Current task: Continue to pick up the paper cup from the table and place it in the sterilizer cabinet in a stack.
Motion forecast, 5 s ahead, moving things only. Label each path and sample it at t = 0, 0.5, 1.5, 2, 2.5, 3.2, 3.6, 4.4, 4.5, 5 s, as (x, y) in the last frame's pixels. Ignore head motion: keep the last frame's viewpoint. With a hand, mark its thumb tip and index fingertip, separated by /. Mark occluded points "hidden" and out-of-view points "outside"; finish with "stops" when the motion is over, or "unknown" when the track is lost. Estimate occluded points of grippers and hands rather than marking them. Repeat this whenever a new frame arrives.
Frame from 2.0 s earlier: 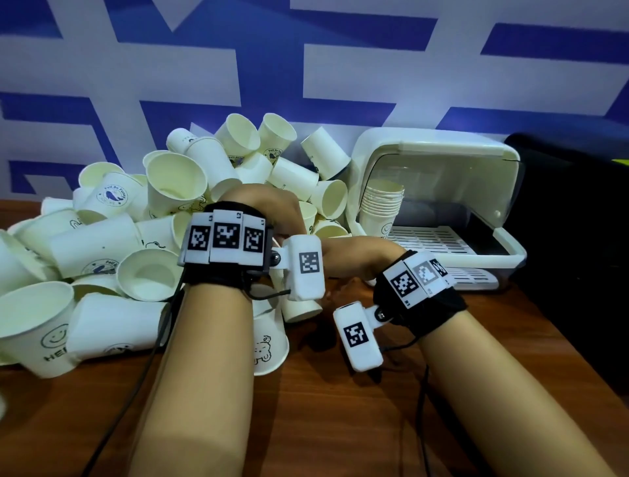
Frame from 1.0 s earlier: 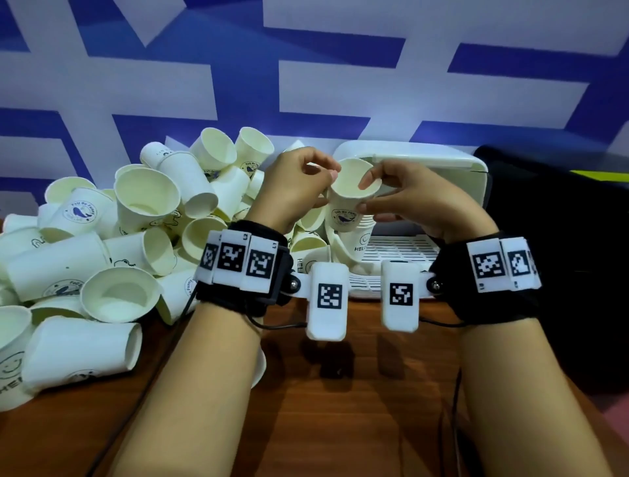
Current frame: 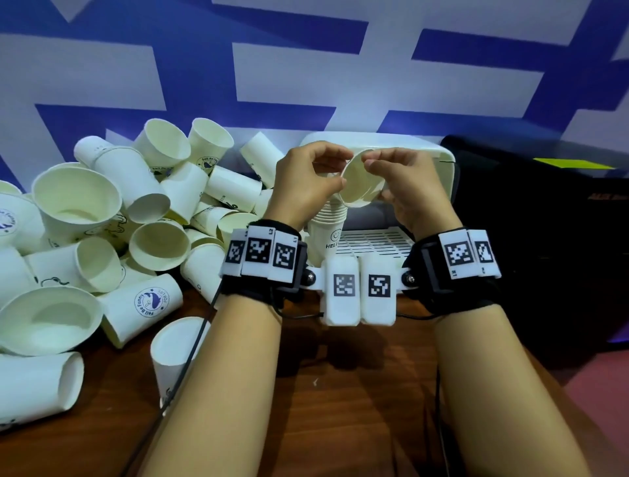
paper cup with blue logo: (360, 179) (355, 184) (343, 207) (339, 218) (333, 222) (346, 201) (342, 194) (334, 193) stops
stack of paper cups: (327, 229) (327, 229) (331, 235) (331, 241) (329, 247) (341, 228) stops
left hand: (346, 183)/(352, 155) (337, 191)/(343, 162) (332, 184)/(339, 172) (325, 191)/(331, 183) (317, 197)/(320, 187) (346, 180)/(335, 187) (356, 193)/(339, 185) (355, 187)/(347, 186) (348, 187)/(340, 186) (305, 211)/(292, 219)
right hand: (367, 167)/(363, 161) (362, 170)/(358, 164) (348, 182)/(348, 178) (355, 197)/(342, 199) (351, 199)/(343, 206) (355, 195)/(347, 203) (345, 194)/(335, 200) (344, 184)/(343, 195) (341, 173)/(339, 185) (301, 195)/(304, 205)

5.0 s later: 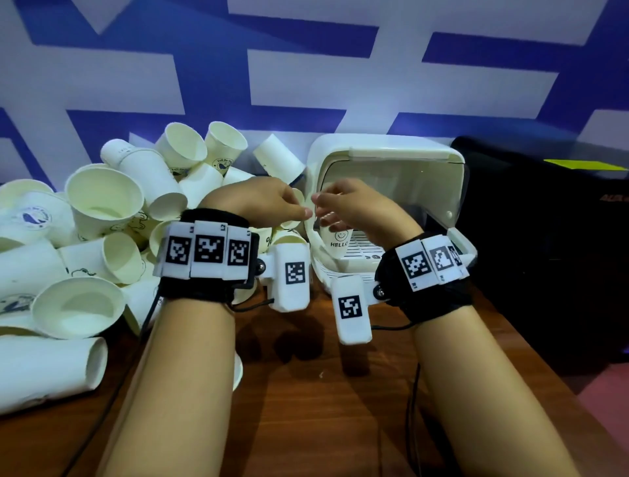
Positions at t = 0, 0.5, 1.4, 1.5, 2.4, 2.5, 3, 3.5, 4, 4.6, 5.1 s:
white paper cup: hidden hidden hidden hidden (298, 235) (300, 225) (320, 192) (340, 167) (356, 169) (356, 190) (353, 183)
left hand: (314, 210)/(302, 218) (305, 247)/(293, 242) (289, 263)/(287, 248) (288, 265)/(287, 248) (298, 244)/(296, 212) (301, 231)/(303, 193) (314, 187)/(306, 181) (327, 174)/(328, 164) (340, 166)/(326, 160) (341, 201)/(339, 169) (334, 167)/(337, 161)
right hand: (310, 195)/(313, 204) (296, 228)/(300, 239) (294, 257)/(301, 245) (298, 260)/(301, 249) (311, 232)/(303, 214) (315, 216)/(307, 199) (328, 171)/(331, 159) (365, 140)/(359, 153) (381, 160)/(375, 156) (379, 198)/(378, 174) (368, 169)/(374, 165)

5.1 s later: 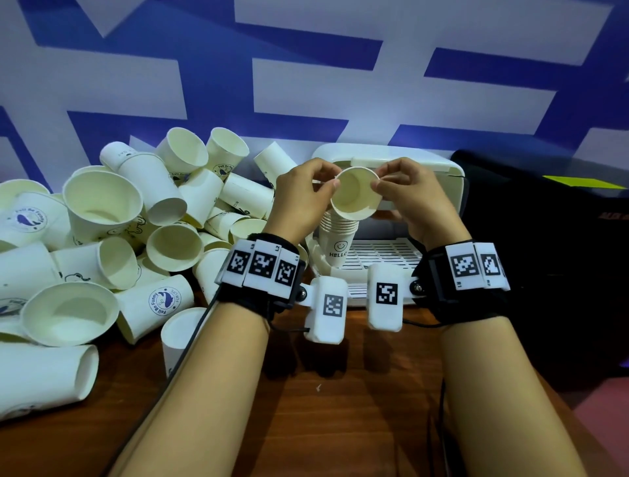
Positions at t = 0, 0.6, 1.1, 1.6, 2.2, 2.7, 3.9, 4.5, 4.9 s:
white paper cup: (355, 194) (347, 215) (345, 218) (347, 205) (341, 200) (341, 199) (341, 199) hidden hidden
paper cup with black print: hidden hidden hidden hidden hidden hidden (291, 238) (340, 179) (358, 186)
left hand: (336, 177)/(339, 171) (327, 198)/(334, 193) (328, 205)/(328, 195) (337, 197)/(340, 214) (348, 201)/(357, 214) (326, 197)/(329, 208) (284, 248)/(273, 248) (314, 168)/(329, 165) (338, 182)/(342, 171)
right hand: (370, 180)/(376, 176) (369, 204)/(361, 201) (365, 209)/(361, 209) (366, 204)/(360, 207) (354, 206)/(350, 207) (354, 192)/(356, 202) (291, 241)/(294, 234) (358, 158)/(359, 172) (359, 191)/(363, 185)

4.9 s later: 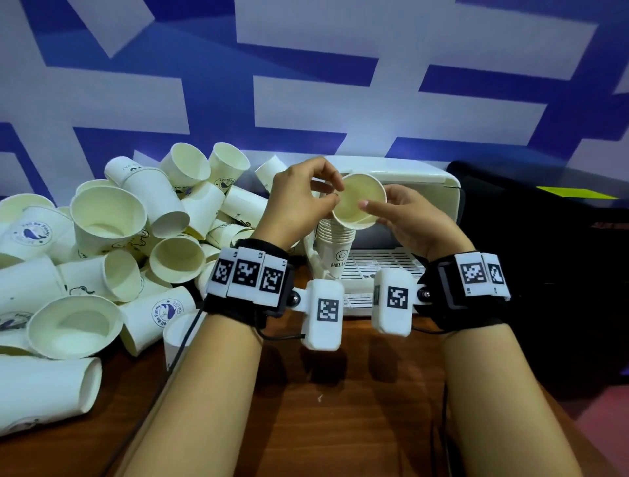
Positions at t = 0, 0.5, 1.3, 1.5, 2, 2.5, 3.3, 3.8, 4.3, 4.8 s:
paper cup with black print: (357, 201) (352, 210) (355, 215) (355, 214) (357, 208) (359, 200) (350, 228) (344, 233) (348, 213) (347, 208)
stack of paper cups: (334, 246) (334, 246) (334, 246) (334, 246) (334, 246) (334, 246) (347, 254) (343, 257) (344, 244) (342, 244)
left hand: (337, 195)/(341, 185) (334, 207)/(339, 197) (332, 221)/(346, 210) (329, 216)/(344, 208) (332, 201)/(344, 196) (338, 183)/(344, 179) (334, 207)/(342, 200) (327, 212)/(334, 209) (354, 213)/(336, 205) (350, 206)/(330, 199)
right hand: (357, 203)/(361, 197) (357, 203)/(356, 197) (363, 230)/(369, 200) (356, 224)/(368, 201) (354, 186)/(363, 195) (361, 167)/(366, 177) (364, 184)/(358, 209) (353, 213)/(360, 223) (362, 216)/(360, 220) (360, 218)/(364, 210)

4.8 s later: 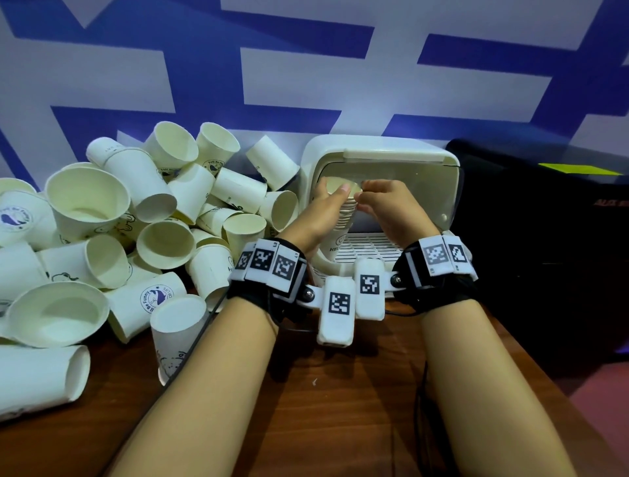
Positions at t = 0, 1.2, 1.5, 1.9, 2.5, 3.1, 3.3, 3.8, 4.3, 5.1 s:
paper cup with cartoon animal: (178, 334) (178, 334) (178, 334) (178, 334) (177, 350) (268, 177) (334, 166) (386, 176) (366, 189) (367, 189)
stack of paper cups: (335, 224) (329, 229) (325, 233) stops
left hand: (344, 186)/(324, 180) (356, 194)/(352, 197) (296, 191)/(284, 205) (245, 258)/(226, 261) (200, 328)/(200, 287) (246, 138)/(255, 153) (306, 134)/(299, 141) (376, 139)/(367, 170) (381, 195)/(348, 161) (370, 198)/(343, 165)
right hand: (356, 199)/(359, 191) (336, 203)/(351, 177) (310, 181)/(318, 180) (225, 268)/(224, 253) (203, 351)/(211, 327) (306, 156)/(285, 161) (354, 137)/(331, 140) (401, 176)/(383, 170) (384, 207)/(379, 180) (383, 208)/(365, 189)

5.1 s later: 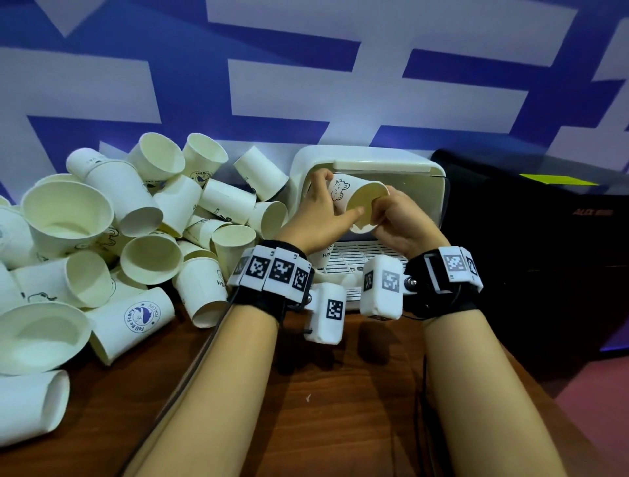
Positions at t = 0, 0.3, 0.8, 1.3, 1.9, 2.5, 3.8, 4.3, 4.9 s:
paper cup with cartoon animal: (357, 201) (365, 197) (363, 190) (356, 194) (341, 210) (337, 206) (328, 194) stops
stack of paper cups: (320, 255) (320, 255) (341, 245) (352, 237) (340, 245) (336, 246) (325, 248) stops
left hand: (360, 209)/(332, 176) (379, 193)/(340, 172) (358, 176)/(341, 183) (343, 174)/(335, 208) (327, 196)/(329, 209) (329, 196)/(327, 218) (327, 208)/(329, 218) (284, 217)/(279, 217) (267, 226)/(264, 205)
right hand: (373, 219)/(354, 199) (382, 218)/(368, 199) (372, 173)/(358, 177) (378, 172)/(359, 184) (355, 203)/(351, 209) (348, 199)/(346, 214) (333, 202)/(340, 204) (288, 208)/(291, 215) (277, 237)/(274, 237)

